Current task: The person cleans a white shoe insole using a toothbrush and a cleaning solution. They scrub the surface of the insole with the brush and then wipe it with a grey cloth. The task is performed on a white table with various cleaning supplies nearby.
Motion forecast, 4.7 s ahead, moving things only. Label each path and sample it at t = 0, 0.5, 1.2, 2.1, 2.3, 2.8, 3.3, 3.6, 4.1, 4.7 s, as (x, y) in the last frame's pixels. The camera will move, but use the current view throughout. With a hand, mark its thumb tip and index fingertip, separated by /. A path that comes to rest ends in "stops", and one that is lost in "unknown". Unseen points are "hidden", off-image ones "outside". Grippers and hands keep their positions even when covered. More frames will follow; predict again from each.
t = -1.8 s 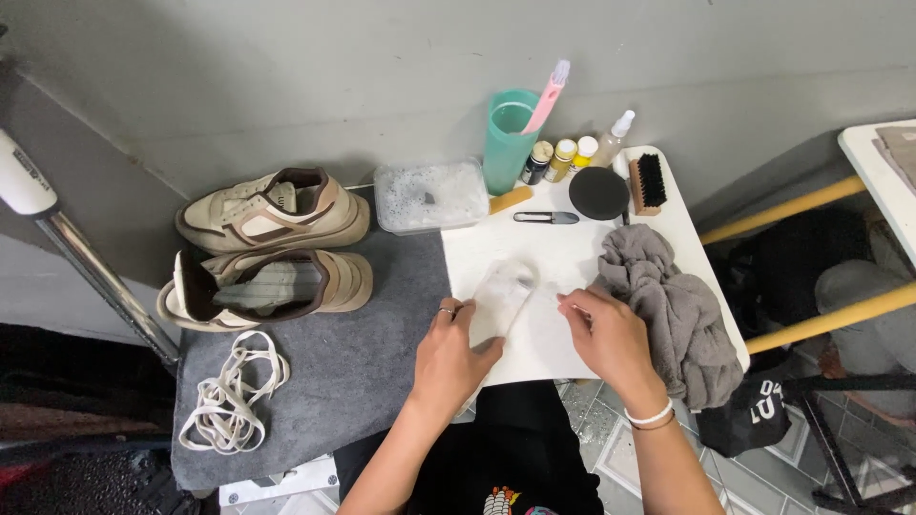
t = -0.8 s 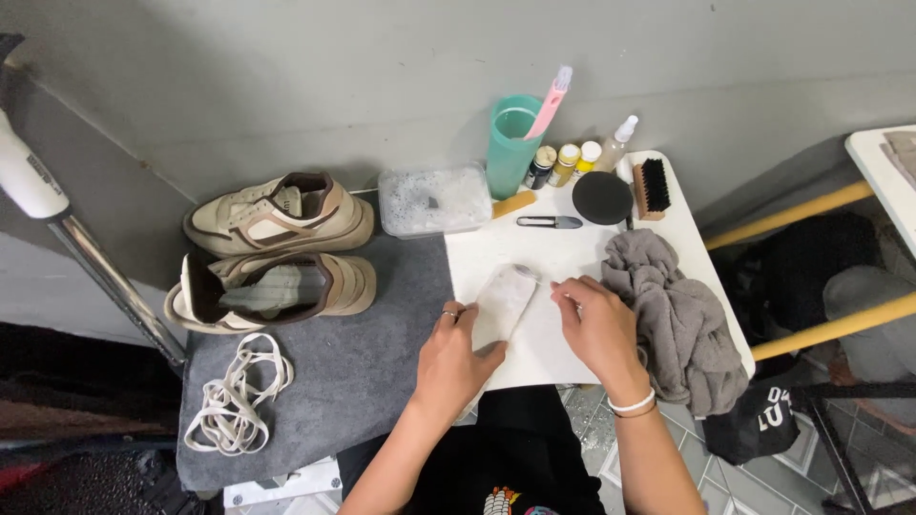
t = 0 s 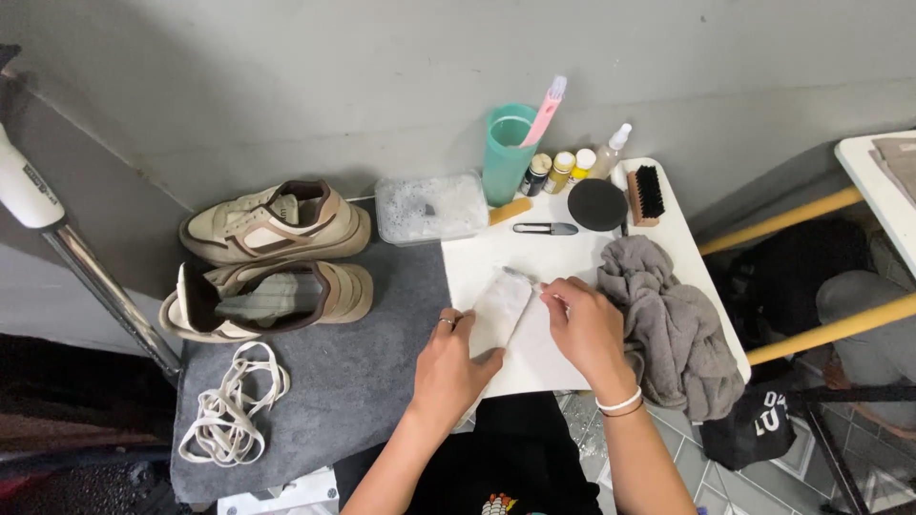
white toothbrush: (544, 289) (539, 305) (535, 298) (544, 308) (547, 307) (564, 298) (557, 313) (564, 301) (554, 315) (548, 304)
right hand: (549, 298)/(543, 302) (542, 309)/(538, 318) (537, 306)/(532, 312) (545, 317)/(541, 326) (548, 316)/(546, 326) (566, 308)/(564, 319) (561, 324)/(558, 334) (568, 312)/(564, 319) (555, 326)/(554, 333) (554, 317)/(547, 322)

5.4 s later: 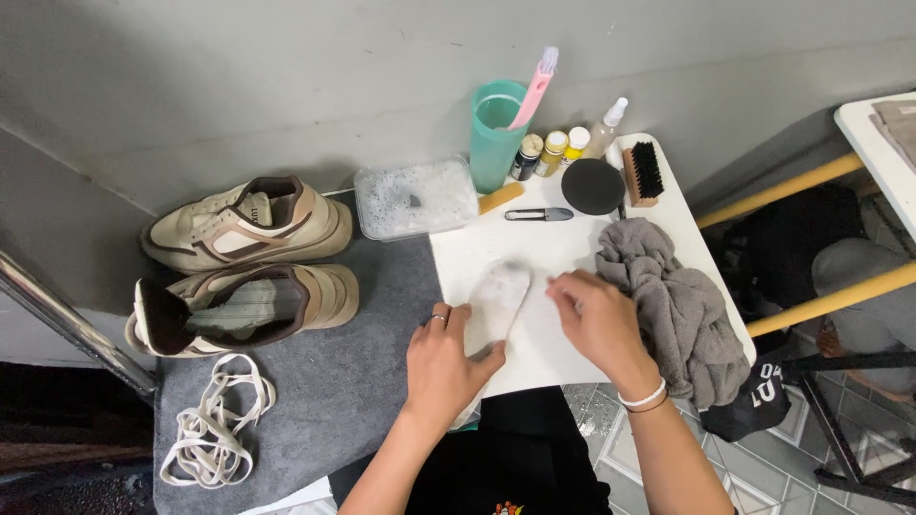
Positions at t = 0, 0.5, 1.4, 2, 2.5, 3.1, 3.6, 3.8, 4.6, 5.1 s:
white toothbrush: (551, 283) (541, 296) (550, 287) (558, 291) (555, 294) (539, 291) (547, 280) (537, 289) (540, 290) (530, 298)
right hand: (557, 294)/(551, 302) (549, 309)/(544, 319) (560, 299)/(550, 304) (564, 303)/(556, 310) (562, 307)/(552, 313) (546, 301)/(539, 311) (551, 290)/(547, 297) (547, 295)/(542, 304) (546, 298)/(540, 308) (535, 308)/(529, 316)

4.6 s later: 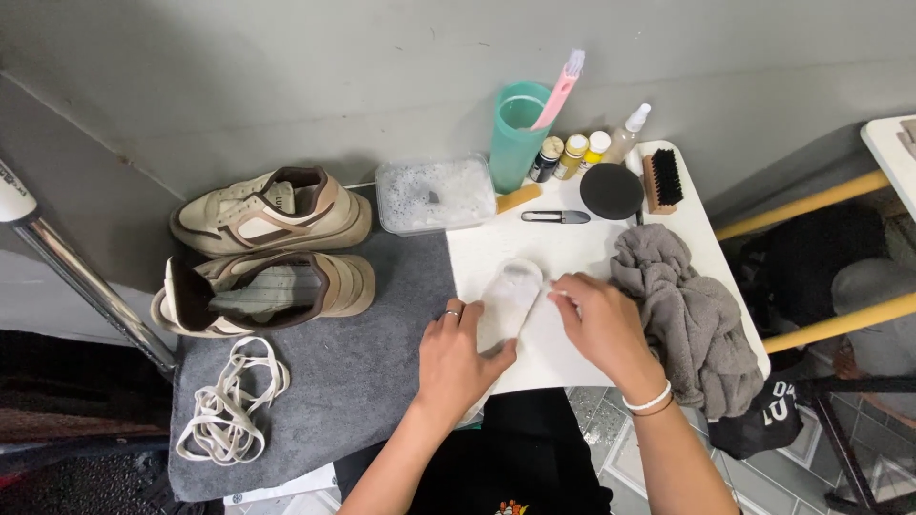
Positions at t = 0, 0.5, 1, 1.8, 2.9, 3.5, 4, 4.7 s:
white toothbrush: (554, 288) (543, 295) (552, 291) (569, 291) (570, 303) (566, 301) (558, 310) (564, 301)
right hand: (559, 296)/(553, 306) (548, 305)/(541, 313) (558, 299)/(553, 310) (575, 302)/(565, 306) (573, 315)/(566, 316) (574, 316)/(564, 318) (560, 324)/(551, 327) (569, 314)/(564, 319)

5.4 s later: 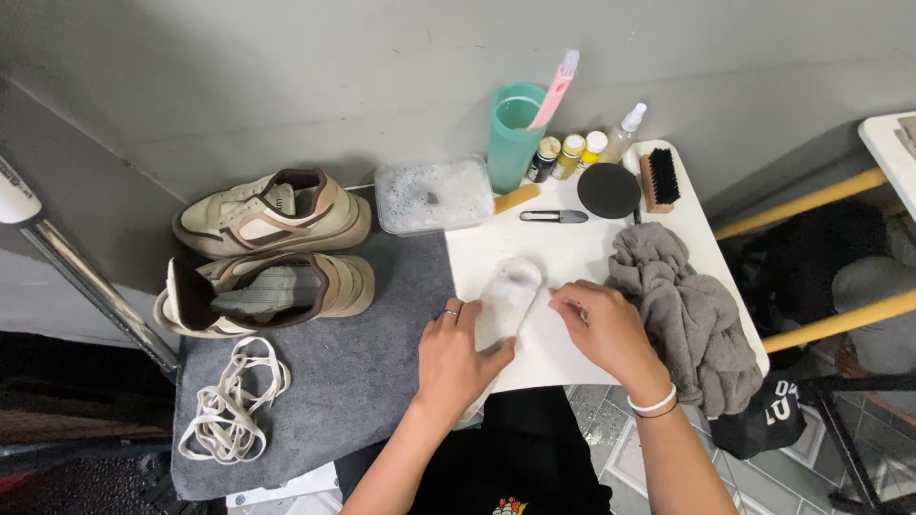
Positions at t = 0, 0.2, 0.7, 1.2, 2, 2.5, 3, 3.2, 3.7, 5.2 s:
right hand: (560, 303)/(552, 311) (561, 301)/(550, 309) (557, 299)/(549, 301) (555, 294)/(549, 299) (557, 285)/(554, 294) (552, 293)/(550, 307) (564, 289)/(560, 299) (563, 293)/(558, 299) (570, 297)/(564, 303) (569, 302)/(567, 308)

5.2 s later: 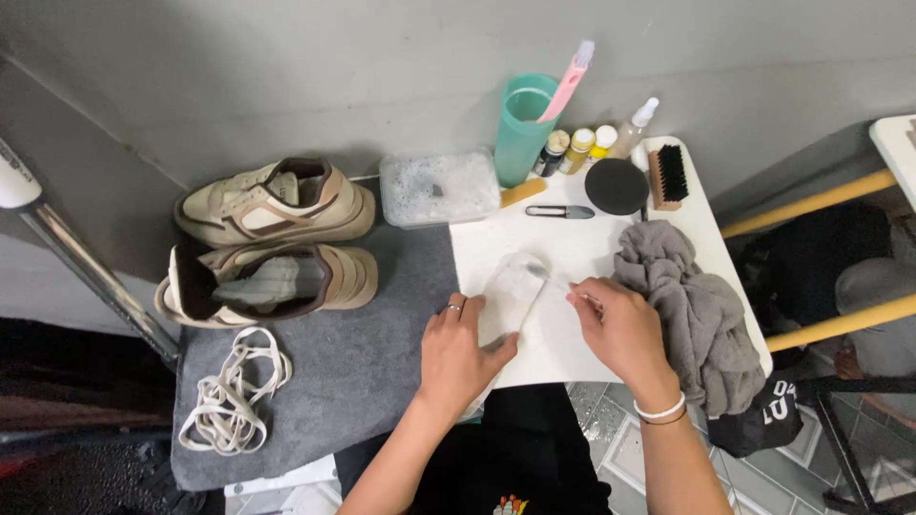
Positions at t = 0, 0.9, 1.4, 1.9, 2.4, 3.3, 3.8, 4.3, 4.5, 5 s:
white toothbrush: (571, 286) (553, 302) (555, 285) (560, 281) (566, 286) (544, 236) (528, 237) (530, 217) (526, 217) (536, 213)
right hand: (575, 300)/(573, 306) (561, 315)/(551, 321) (557, 294)/(553, 300) (563, 291)/(559, 292) (574, 304)/(562, 299) (555, 245)/(540, 235) (539, 249)/(530, 238) (539, 225)/(525, 214) (534, 221)/(523, 210) (548, 224)/(541, 211)

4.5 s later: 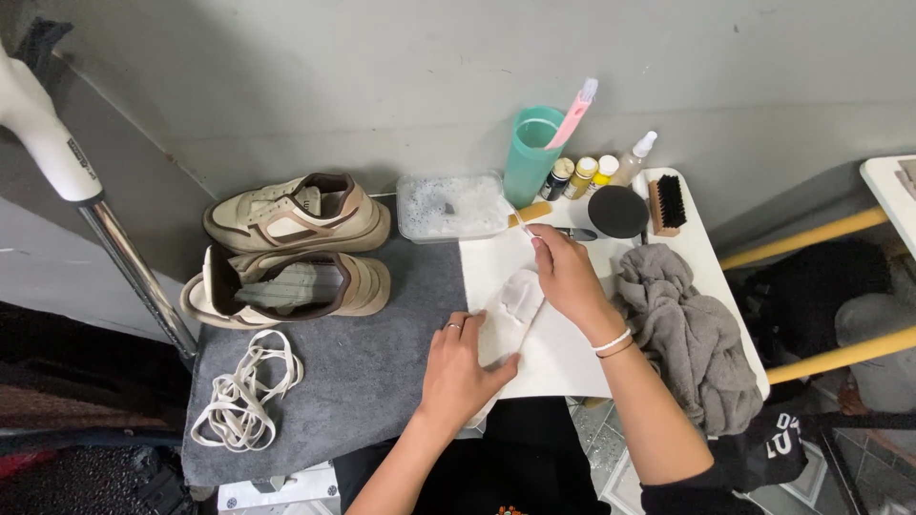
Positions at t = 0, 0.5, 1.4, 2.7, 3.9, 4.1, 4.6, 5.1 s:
white toothbrush: (531, 235) (540, 231) (509, 234) (560, 296) (556, 323) (557, 325) (562, 320) (557, 328)
right hand: (538, 239)/(528, 229) (552, 242)/(545, 230) (524, 239)/(510, 236) (569, 309)/(557, 314) (568, 337)/(545, 328) (572, 340)/(548, 333) stops

